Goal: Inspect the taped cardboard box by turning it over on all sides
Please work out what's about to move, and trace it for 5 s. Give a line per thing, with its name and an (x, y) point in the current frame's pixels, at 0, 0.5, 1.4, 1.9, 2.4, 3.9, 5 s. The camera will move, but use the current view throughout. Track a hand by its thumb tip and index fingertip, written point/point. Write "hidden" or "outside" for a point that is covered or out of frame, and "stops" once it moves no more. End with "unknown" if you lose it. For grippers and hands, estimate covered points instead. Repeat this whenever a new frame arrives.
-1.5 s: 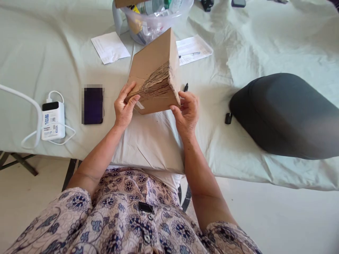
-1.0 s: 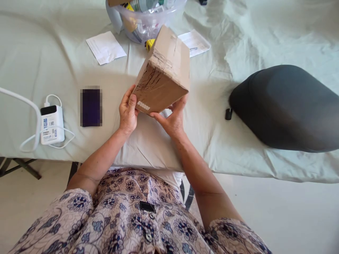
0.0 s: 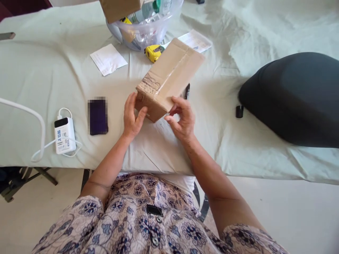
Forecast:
taped cardboard box with scribbles: (168, 79) (159, 81) (162, 98) (150, 94) (150, 91) (160, 90) (155, 93)
left hand: (145, 109)/(138, 94) (160, 127)/(131, 89) (134, 126)/(126, 89) (109, 104)/(109, 83) (107, 104)/(107, 84) (145, 118)/(124, 86) (154, 113)/(138, 101)
right hand: (165, 118)/(169, 99) (160, 120)/(156, 108) (207, 95)/(195, 94) (184, 99)/(180, 94) (171, 108)/(181, 91) unknown

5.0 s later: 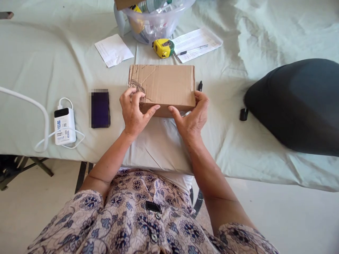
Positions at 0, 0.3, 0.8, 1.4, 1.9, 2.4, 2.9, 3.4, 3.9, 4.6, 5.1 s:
taped cardboard box with scribbles: (162, 88) (159, 88) (161, 80) (162, 80) (161, 79) (156, 76) (165, 73) (172, 76) (169, 78) (171, 80) (175, 89)
left hand: (159, 109)/(143, 95) (153, 104)/(143, 94) (164, 116)/(159, 96) (154, 110)/(159, 104) (153, 106)/(158, 95) (142, 102)/(148, 92) (151, 105)/(143, 92) (149, 105)/(145, 102) unknown
right hand: (168, 109)/(191, 92) (176, 106)/(186, 95) (163, 114)/(161, 108) (193, 96)/(191, 92) (184, 100)/(187, 96) (172, 105)/(177, 101) (188, 103)/(189, 97) (176, 113)/(179, 107) (167, 117)/(165, 106) (173, 113)/(168, 107) (211, 95)/(205, 89)

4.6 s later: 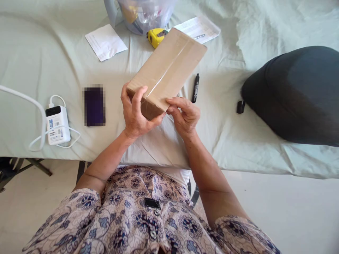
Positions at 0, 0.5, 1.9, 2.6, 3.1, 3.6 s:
taped cardboard box with scribbles: (166, 73) (170, 83) (157, 72) (165, 62) (175, 51) (166, 60)
left hand: (166, 118)/(144, 88) (153, 133)/(141, 88) (111, 88)/(118, 79) (131, 91)/(125, 90) (152, 104)/(136, 85) (131, 89)/(133, 88)
right hand: (168, 108)/(163, 102) (207, 87)/(202, 82) (183, 97)/(200, 73) (155, 119)/(174, 82) (157, 116)/(188, 79) (160, 113)/(173, 84)

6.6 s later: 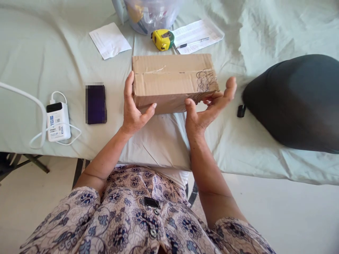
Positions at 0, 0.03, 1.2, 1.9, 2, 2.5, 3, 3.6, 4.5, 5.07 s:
taped cardboard box with scribbles: (174, 82) (174, 82) (163, 69) (168, 54) (166, 54) (169, 54) (170, 54) (171, 58) (174, 66) (174, 66)
left hand: (157, 107)/(134, 75) (157, 106)/(134, 75) (131, 89)/(118, 80) (128, 86)/(131, 90) (127, 85)/(131, 91) (133, 88)/(133, 95) (148, 99)/(137, 85) (151, 101)/(138, 89) (146, 100)/(125, 72) (148, 80)/(146, 56)
right hand: (185, 97)/(216, 78) (184, 97)/(216, 77) (199, 91)/(195, 91) (165, 104)/(181, 79) (162, 106)/(178, 79) (163, 108)/(182, 77) (168, 107)/(184, 78) (169, 102)/(177, 87) (205, 92)/(196, 84) (203, 89)/(200, 85)

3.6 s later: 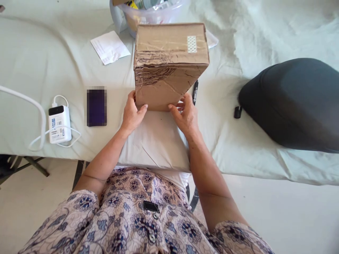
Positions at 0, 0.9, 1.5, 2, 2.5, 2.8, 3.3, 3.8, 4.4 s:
taped cardboard box with scribbles: (168, 64) (170, 71) (170, 71) (170, 71) (187, 72) (177, 73) (177, 73) (180, 71) (175, 73)
black marker pen: (195, 92) (195, 92) (195, 92) (205, 90) (216, 86) (227, 83) (189, 111) (168, 113) (197, 103)
left hand: (150, 104)/(137, 92) (145, 103)/(125, 77) (146, 84)/(144, 62) (153, 102)/(144, 82) (157, 106)/(149, 99) (158, 111)/(135, 83) (161, 117)/(136, 80) (161, 116)/(140, 80) (132, 95)/(125, 78)
right hand: (167, 104)/(175, 90) (201, 95)/(193, 88) (199, 92)/(197, 88) (190, 101)/(185, 101) (214, 90)/(210, 91) (217, 90)/(227, 84) (184, 130)/(189, 121) (169, 130)/(169, 119) (191, 102)/(190, 97)

